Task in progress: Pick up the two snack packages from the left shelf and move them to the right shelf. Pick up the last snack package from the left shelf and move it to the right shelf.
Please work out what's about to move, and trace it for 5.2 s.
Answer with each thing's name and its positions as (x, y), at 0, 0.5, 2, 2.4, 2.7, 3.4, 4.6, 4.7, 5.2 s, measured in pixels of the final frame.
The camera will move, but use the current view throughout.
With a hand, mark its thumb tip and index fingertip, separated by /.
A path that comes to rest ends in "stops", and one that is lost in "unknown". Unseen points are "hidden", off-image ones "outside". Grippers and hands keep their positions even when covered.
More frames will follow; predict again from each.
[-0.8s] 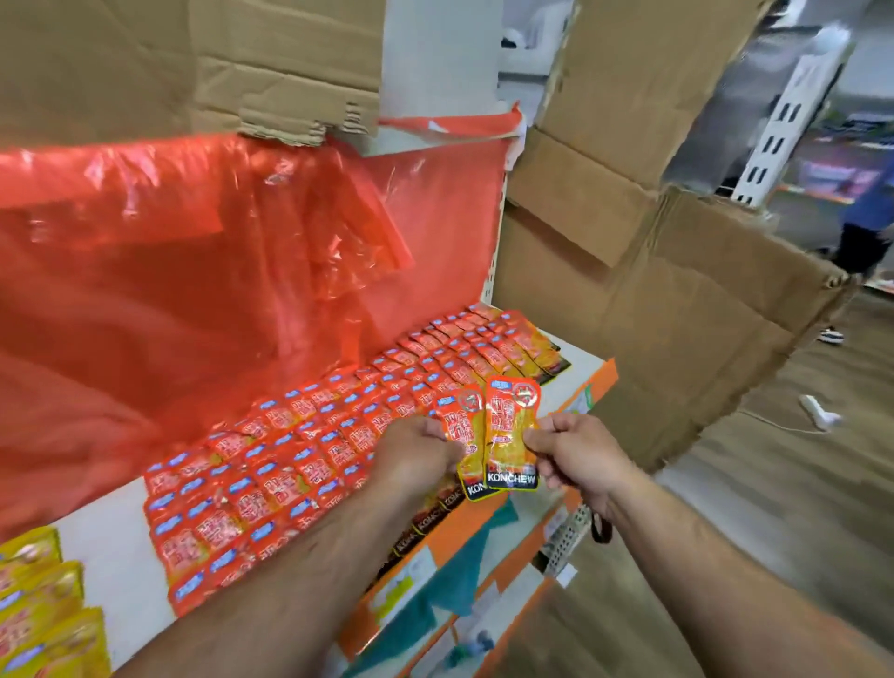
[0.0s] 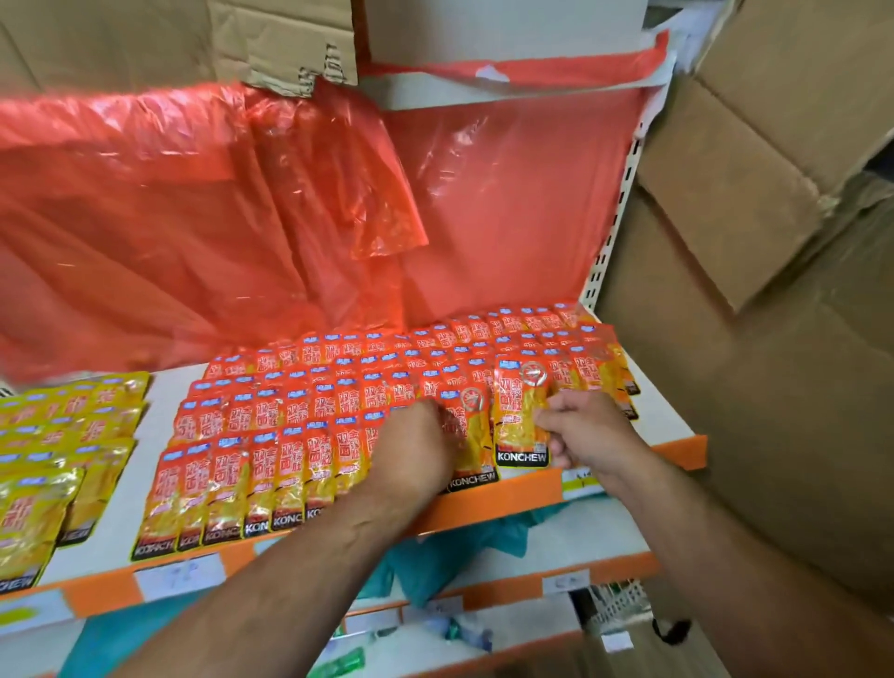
red and yellow Konchew snack packet: (521, 414) (501, 421) (489, 435) stops
left hand: (455, 431)/(446, 425) (440, 416)/(424, 388) (23, 589)/(35, 555) outside outside outside outside outside outside
right hand: (531, 413)/(539, 411) (515, 414)/(519, 408) (92, 572)/(131, 518) outside outside outside outside outside outside

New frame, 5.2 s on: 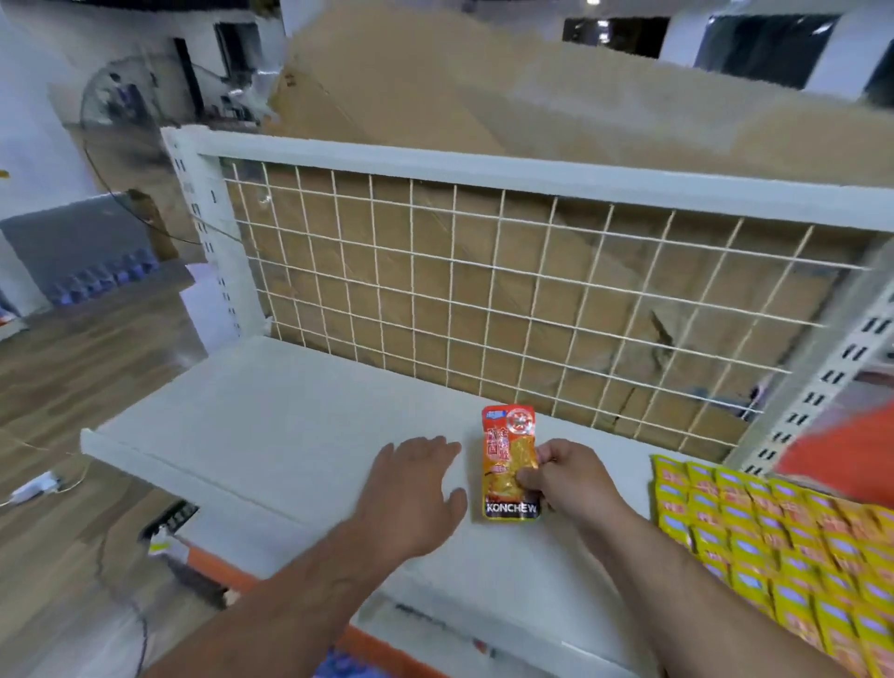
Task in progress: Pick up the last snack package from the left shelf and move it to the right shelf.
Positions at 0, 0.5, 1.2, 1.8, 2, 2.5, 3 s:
red and yellow Konchew snack packet: (510, 463) outside outside hidden outside outside outside
left hand: (459, 480)/(453, 431) (651, 649)/(658, 572) outside outside outside outside outside
right hand: (515, 479)/(525, 472) outside unknown

